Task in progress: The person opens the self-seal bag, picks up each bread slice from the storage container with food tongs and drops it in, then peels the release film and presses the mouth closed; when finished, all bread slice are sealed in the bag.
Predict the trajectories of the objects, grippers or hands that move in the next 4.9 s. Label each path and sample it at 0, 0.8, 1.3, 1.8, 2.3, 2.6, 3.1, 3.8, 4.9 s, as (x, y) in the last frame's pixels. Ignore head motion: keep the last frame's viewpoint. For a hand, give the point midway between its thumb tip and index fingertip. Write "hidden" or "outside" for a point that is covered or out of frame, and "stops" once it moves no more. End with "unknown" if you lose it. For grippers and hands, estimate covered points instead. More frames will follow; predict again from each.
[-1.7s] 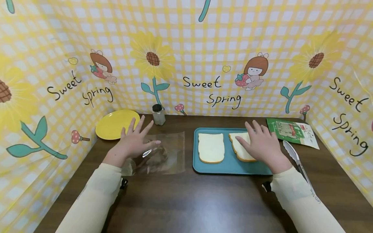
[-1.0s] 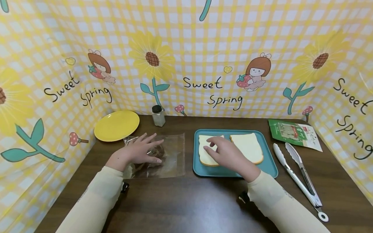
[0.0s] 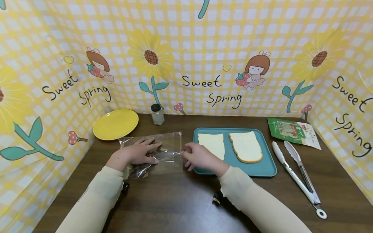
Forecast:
left hand: (155, 151) (156, 149) (160, 149) (162, 148) (153, 144) stops
right hand: (176, 149) (171, 150) (166, 150) (162, 145) (163, 148) (164, 148) (165, 146) (166, 144) (168, 144)

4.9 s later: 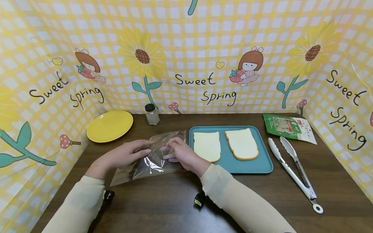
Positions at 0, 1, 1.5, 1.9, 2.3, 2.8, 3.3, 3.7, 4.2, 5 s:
left hand: (146, 146) (144, 147) (143, 144) (143, 144) (139, 140) stops
right hand: (163, 144) (162, 144) (160, 135) (148, 147) (144, 150) (158, 145) (142, 171) (144, 172) (161, 162) (200, 144)

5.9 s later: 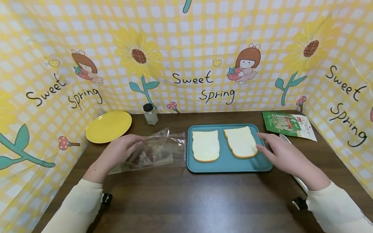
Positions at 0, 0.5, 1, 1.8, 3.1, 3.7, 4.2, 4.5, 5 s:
white and steel food tongs: (294, 168) (294, 168) (294, 168) (294, 168) (295, 165) (283, 159) (259, 163) (249, 166) (240, 173)
right hand: (249, 140) (271, 142) (280, 146) (284, 157) (285, 161) (274, 153) (247, 158) (238, 160) (228, 168)

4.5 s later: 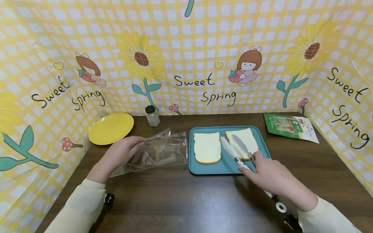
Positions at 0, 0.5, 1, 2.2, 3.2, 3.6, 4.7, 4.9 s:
white and steel food tongs: (251, 167) (242, 174) (239, 174) (234, 175) (239, 174) (239, 174) (253, 180) (252, 180)
white bread slice: (207, 148) (207, 148) (207, 148) (207, 148) (205, 148) (206, 148) (202, 153) (197, 155)
right hand: (239, 161) (230, 170) (226, 169) (222, 170) (220, 165) (225, 170) (233, 175) (232, 173)

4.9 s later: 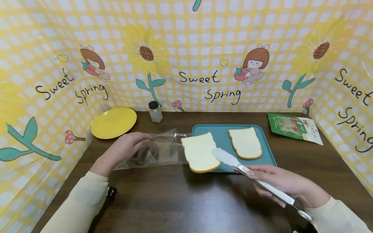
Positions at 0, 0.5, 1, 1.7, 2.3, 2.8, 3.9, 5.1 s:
clear self-seal plastic bag: (154, 151) (154, 151) (153, 152) (153, 156) (152, 158) stops
white and steel food tongs: (255, 180) (254, 170) (248, 159) (238, 159) (236, 161) (228, 160) (236, 162) (223, 158)
white bread slice: (200, 153) (197, 158) (191, 158) (184, 163) (181, 168) (174, 170) (179, 174) (170, 168)
right hand: (235, 172) (235, 167) (228, 159) (220, 160) (220, 164) (210, 162) (217, 164) (205, 158)

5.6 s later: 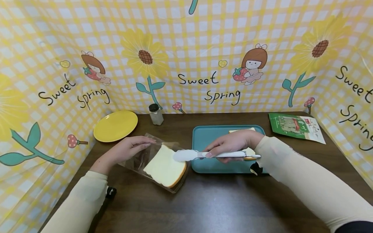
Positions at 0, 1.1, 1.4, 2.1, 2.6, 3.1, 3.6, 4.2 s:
white and steel food tongs: (216, 155) (206, 154) (205, 152) (203, 153) (201, 156) (195, 156) stops
white bread slice: (166, 166) (161, 166) (160, 165) (160, 160) (157, 162) (153, 161) (155, 160) (159, 158)
right hand: (198, 156) (188, 154) (188, 154) (186, 153) (184, 156) (178, 155) (179, 155) (181, 153)

